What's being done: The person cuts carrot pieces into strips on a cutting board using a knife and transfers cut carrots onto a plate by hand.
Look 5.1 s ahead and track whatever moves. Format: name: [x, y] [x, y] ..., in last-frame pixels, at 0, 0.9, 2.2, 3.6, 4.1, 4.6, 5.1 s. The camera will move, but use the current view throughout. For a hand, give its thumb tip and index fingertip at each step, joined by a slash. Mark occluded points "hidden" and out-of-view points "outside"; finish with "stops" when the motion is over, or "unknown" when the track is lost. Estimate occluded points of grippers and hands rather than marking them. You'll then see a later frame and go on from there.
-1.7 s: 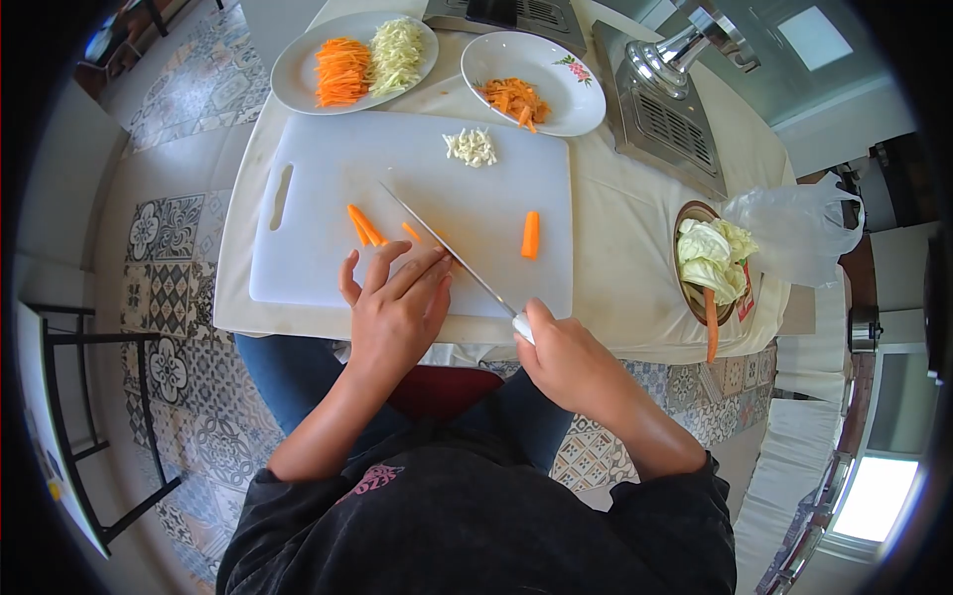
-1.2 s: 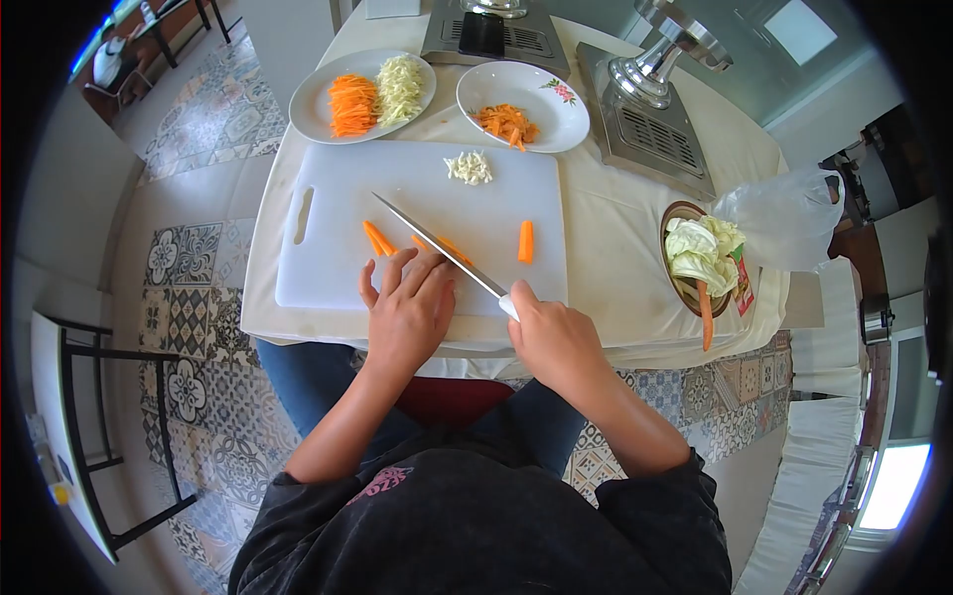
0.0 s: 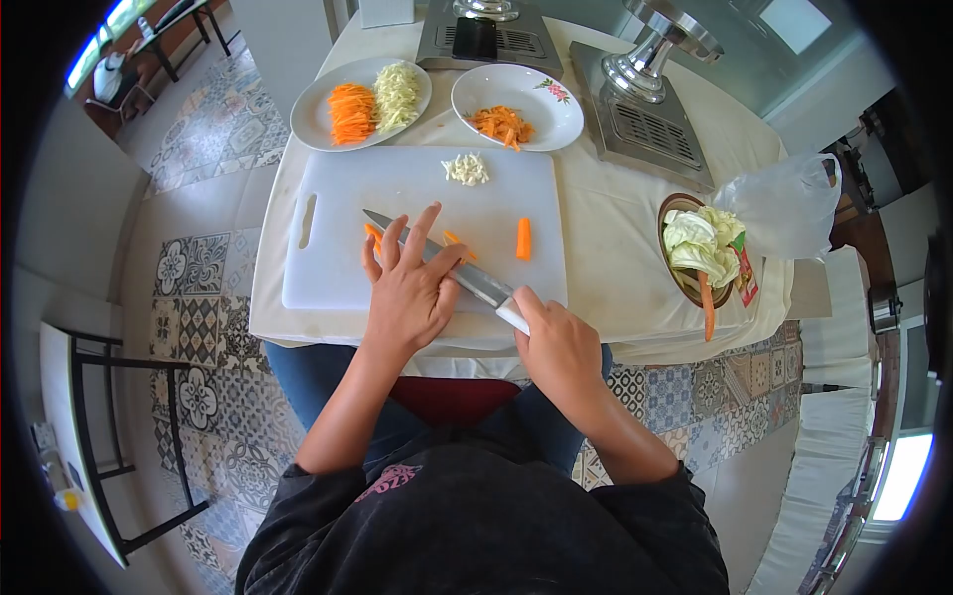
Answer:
white-handled kitchen knife: [468, 277] [468, 285] [503, 292] [455, 299] [475, 287] [480, 284] [516, 311]
left hand: [445, 278]/[454, 251] [414, 247]/[421, 223] [409, 256]/[421, 255] [425, 280]/[423, 275] [429, 269]/[429, 265] [432, 273]/[449, 252] [403, 224]/[406, 197]
right hand: [522, 326]/[525, 301] [520, 333]/[526, 313] [537, 364]/[545, 355] [486, 366]/[504, 360] [528, 346]/[536, 329] [531, 341]/[538, 320] [564, 383]/[571, 367]

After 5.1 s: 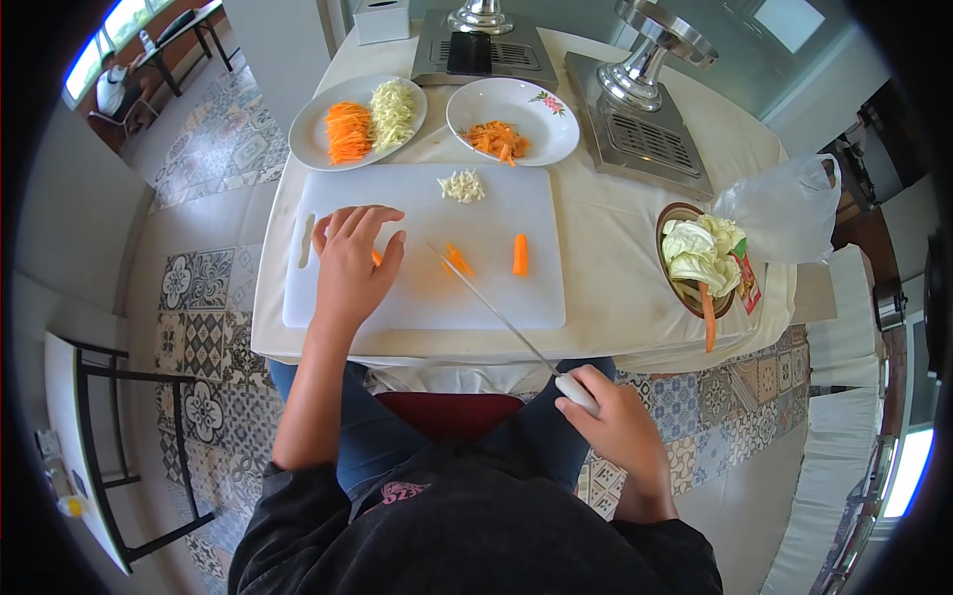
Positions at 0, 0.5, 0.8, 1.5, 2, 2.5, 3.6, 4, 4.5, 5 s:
white-handled kitchen knife: [512, 329] [559, 324] [550, 320] [546, 271] stops
carrot slice / thin carrot strips: [459, 262] [460, 265] [460, 258] [356, 113] [350, 111] [351, 111] hidden hidden hidden hidden
single thin carrot strip: hidden hidden [466, 262] [466, 262] [466, 262] [466, 262] [381, 144] [356, 110] hidden hidden
left hand: [398, 244]/[400, 217] [443, 275]/[454, 264] [450, 267]/[452, 260] [349, 117]/[351, 111] [339, 111]/[351, 103] [341, 116]/[340, 109] [412, 182]/[409, 182] [346, 118]/[346, 118] [368, 261]/[369, 239] [364, 267]/[361, 246]
right hand: [561, 400]/[569, 383] [591, 403]/[588, 402] [584, 398]/[582, 398] [557, 332]/[547, 334] stops

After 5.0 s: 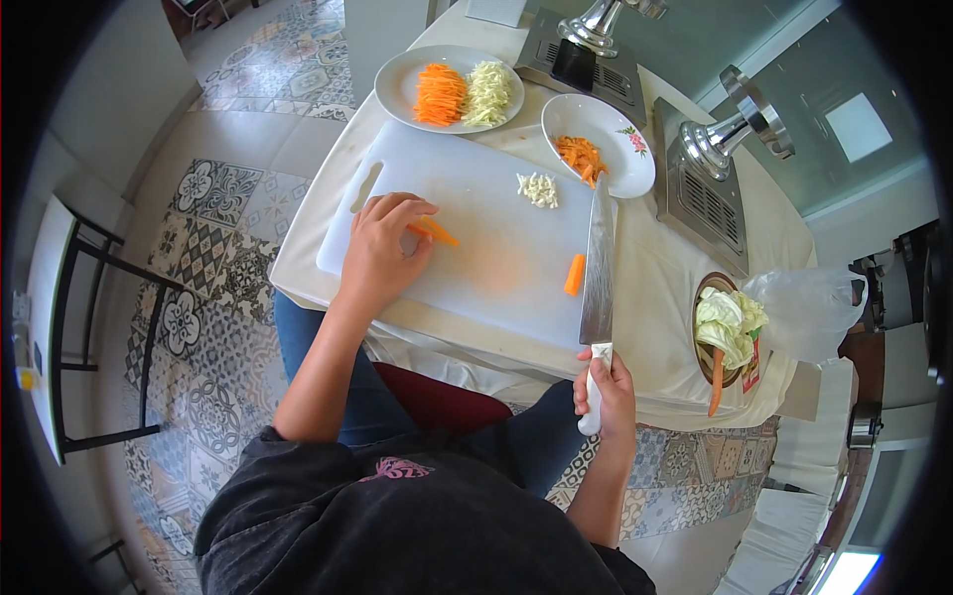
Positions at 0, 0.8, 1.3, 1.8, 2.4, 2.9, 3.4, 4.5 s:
white-handled kitchen knife: [599, 297] [564, 301] [560, 308] [532, 320] [518, 328] [504, 310] [523, 318] [505, 302]
carrot slice / thin carrot strips: [439, 232] [451, 245] [490, 288] [488, 275] stops
left hand: [426, 235]/[430, 213] [434, 245]/[441, 240] [479, 280]/[487, 281] [473, 301]/[473, 283] [477, 293]/[482, 278] stops
right hand: [593, 356]/[580, 356] [565, 369]/[558, 367] [561, 374]/[555, 371] [550, 388]/[557, 377] [542, 391]/[559, 384] [534, 373]/[547, 365] [548, 375]/[563, 367] [544, 366]/[555, 357]

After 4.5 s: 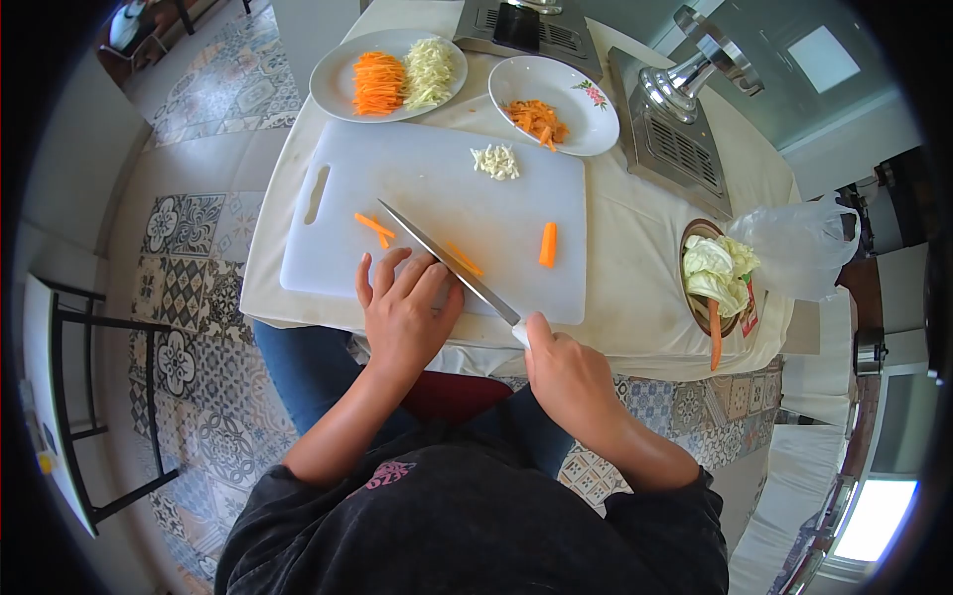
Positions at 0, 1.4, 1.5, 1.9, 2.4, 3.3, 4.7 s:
white-handled kitchen knife: [478, 287] [486, 295] [487, 304] [553, 347] [572, 302] hidden [581, 264]
carrot slice / thin carrot strips: [462, 262] [469, 263] [466, 259] [468, 260] [464, 254] [376, 60] hidden
narrow carrot slice: [374, 225] [374, 225] [374, 225] [374, 225] [374, 225] [374, 225] [395, 232]
left hand: [447, 284]/[443, 272] [436, 258]/[457, 239] [422, 231]/[443, 206] [444, 262]/[462, 239] [438, 243]/[438, 241] [366, 60]/[371, 65] [380, 233]/[380, 231]
right hand: [531, 346]/[540, 335] [538, 357]/[542, 330] [541, 365]/[547, 340] [584, 411]/[572, 415] [591, 365]/[571, 368] unknown

